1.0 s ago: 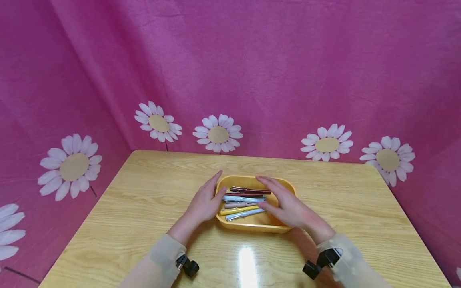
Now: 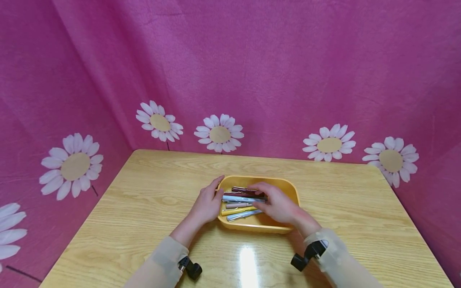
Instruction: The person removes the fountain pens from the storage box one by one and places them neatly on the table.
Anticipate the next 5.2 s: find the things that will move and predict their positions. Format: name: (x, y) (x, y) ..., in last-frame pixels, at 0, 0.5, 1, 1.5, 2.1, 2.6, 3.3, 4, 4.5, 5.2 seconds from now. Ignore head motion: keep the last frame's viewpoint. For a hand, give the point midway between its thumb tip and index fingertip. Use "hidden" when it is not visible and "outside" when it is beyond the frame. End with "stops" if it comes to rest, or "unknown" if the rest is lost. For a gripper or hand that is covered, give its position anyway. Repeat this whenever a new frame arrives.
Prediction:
light blue fountain pen: (242, 199) (243, 199) (243, 200) (247, 195) (255, 194) (271, 191) (297, 186) (325, 187) (330, 192) (327, 195)
right hand: (252, 194) (250, 199) (251, 198) (257, 195) (262, 193) (276, 189) (299, 186) (322, 187) (328, 192) (324, 194)

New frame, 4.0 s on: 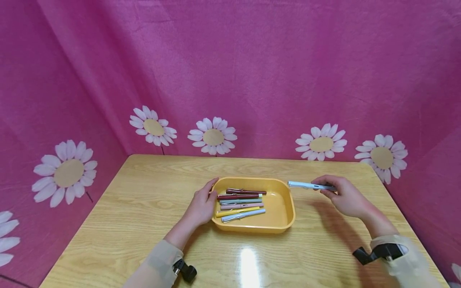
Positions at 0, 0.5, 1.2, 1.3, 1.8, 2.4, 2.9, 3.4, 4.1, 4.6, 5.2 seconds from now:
light blue fountain pen: (311, 186) (317, 191) (315, 193) (315, 193) (313, 192) (312, 193) (305, 195) stops
right hand: (315, 186) (321, 190) (318, 192) (318, 192) (317, 191) (314, 188) (295, 179) (280, 179) (264, 181) (257, 184) (249, 188)

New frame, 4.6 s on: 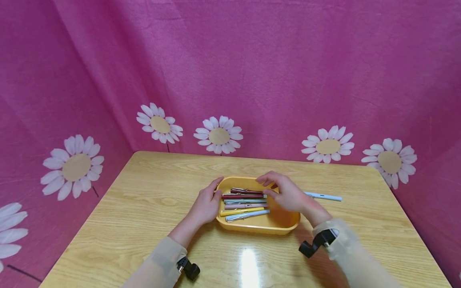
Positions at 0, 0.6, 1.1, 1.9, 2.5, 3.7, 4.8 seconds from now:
dark red fountain pen: (243, 196) (243, 196) (241, 196) (240, 197) (241, 194) (266, 186) (302, 188)
right hand: (262, 184) (254, 188) (250, 191) (248, 195) (249, 193) (272, 185) (306, 188)

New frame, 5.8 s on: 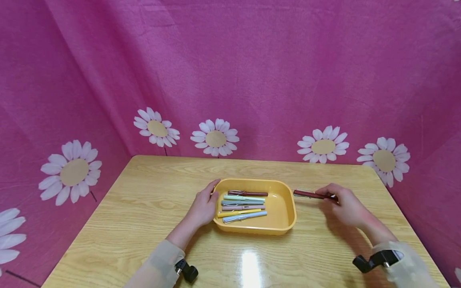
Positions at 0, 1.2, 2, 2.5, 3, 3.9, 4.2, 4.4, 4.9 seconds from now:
dark red fountain pen: (316, 195) (314, 202) (306, 202) stops
right hand: (320, 195) (318, 201) (317, 194) (307, 188) (287, 182) (258, 189) (253, 194) (250, 198) (245, 208)

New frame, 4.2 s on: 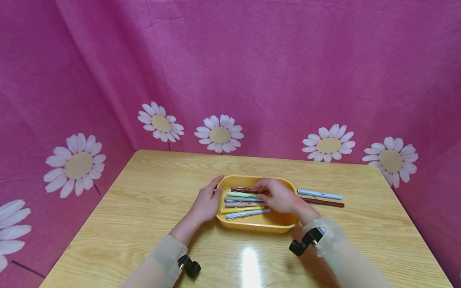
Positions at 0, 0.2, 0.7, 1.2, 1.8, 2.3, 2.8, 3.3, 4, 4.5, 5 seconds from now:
light blue fountain pen: (248, 214) (248, 214) (248, 214) (243, 214) (245, 213) (245, 205) (250, 202) (267, 200) (297, 197) (312, 199) (324, 201)
right hand: (257, 191) (253, 196) (249, 206) (250, 208) (251, 210) (249, 204) (253, 201) (268, 199) (296, 199) (310, 199) (321, 200)

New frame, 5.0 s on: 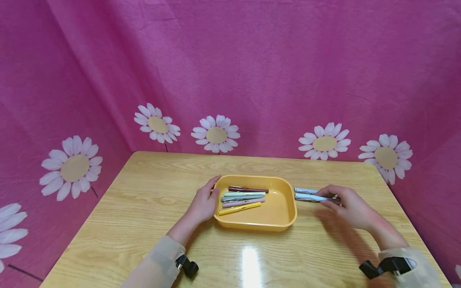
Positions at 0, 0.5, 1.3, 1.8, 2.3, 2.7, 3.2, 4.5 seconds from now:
light blue fountain pen: (318, 198) (320, 202) (317, 207) (335, 211) stops
right hand: (317, 198) (320, 202) (317, 205) (312, 197) (288, 189) (261, 192) (249, 198) (247, 203)

